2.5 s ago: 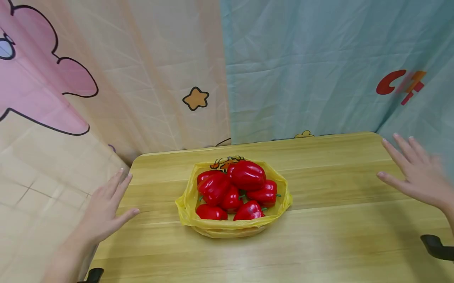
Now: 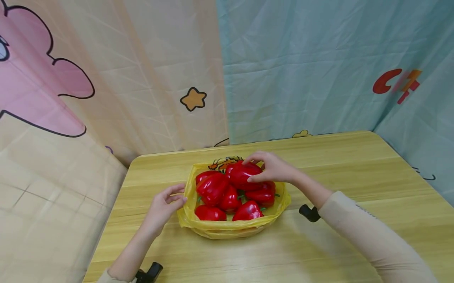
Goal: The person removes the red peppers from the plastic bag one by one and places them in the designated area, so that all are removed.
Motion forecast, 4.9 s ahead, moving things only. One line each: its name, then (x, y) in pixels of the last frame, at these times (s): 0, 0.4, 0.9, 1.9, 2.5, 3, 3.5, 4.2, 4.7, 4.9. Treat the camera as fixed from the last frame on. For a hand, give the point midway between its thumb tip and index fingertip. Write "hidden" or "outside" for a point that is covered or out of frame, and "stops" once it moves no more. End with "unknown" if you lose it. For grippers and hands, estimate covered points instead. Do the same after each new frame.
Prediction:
red bell pepper: (247, 176) (247, 176) (247, 176) (252, 165) (266, 156) (281, 152) (294, 154) (307, 159) (310, 161) (310, 162)
right hand: (245, 173) (244, 176) (244, 176) (251, 165) (267, 154) (282, 151) (296, 151) (309, 156) stops

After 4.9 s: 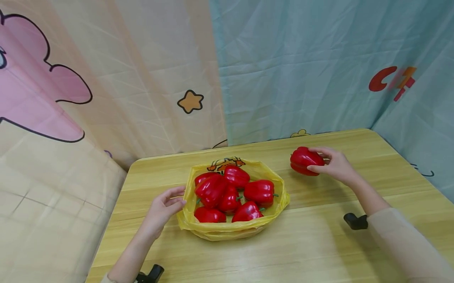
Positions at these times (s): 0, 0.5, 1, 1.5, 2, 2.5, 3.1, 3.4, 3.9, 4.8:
red bell pepper: (308, 161) (304, 161) (301, 159) stops
right hand: (309, 158) (305, 158) (302, 155) (301, 154) (300, 154) (300, 153) (303, 148) (300, 145) (284, 146) (245, 156)

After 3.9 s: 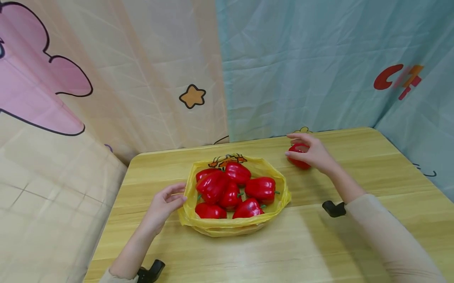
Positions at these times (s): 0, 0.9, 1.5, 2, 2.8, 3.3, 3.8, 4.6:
right hand: (286, 144) (248, 154) (228, 164) (215, 177) (208, 187) stops

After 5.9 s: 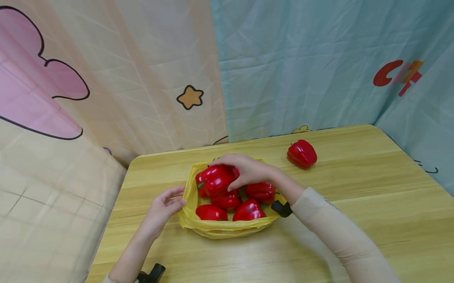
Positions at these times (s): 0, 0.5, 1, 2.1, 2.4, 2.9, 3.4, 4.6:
red bell pepper: (218, 180) (227, 171) (240, 165) (288, 151) (301, 148) (319, 145) (333, 141) (335, 150)
right hand: (216, 179) (227, 170) (240, 164) (291, 152) (305, 150) (323, 146) (336, 143) (336, 149)

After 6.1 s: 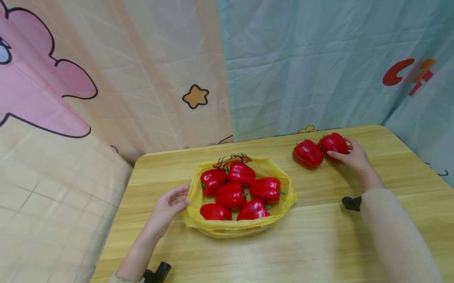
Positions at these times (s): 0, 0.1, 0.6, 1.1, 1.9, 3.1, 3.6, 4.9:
right hand: (338, 144) (338, 144) (342, 144) (343, 141) (312, 146) (271, 183) (266, 191) (267, 195)

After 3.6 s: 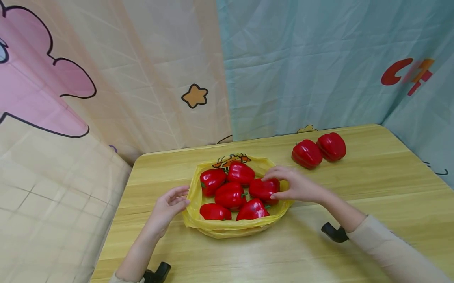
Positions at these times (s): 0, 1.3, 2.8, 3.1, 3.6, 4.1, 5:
red bell pepper: (265, 189) (265, 189) (267, 187) (268, 183) (277, 174) (287, 166) (325, 150)
right hand: (266, 191) (266, 194) (269, 192) (270, 188) (281, 179) (293, 171) (331, 156)

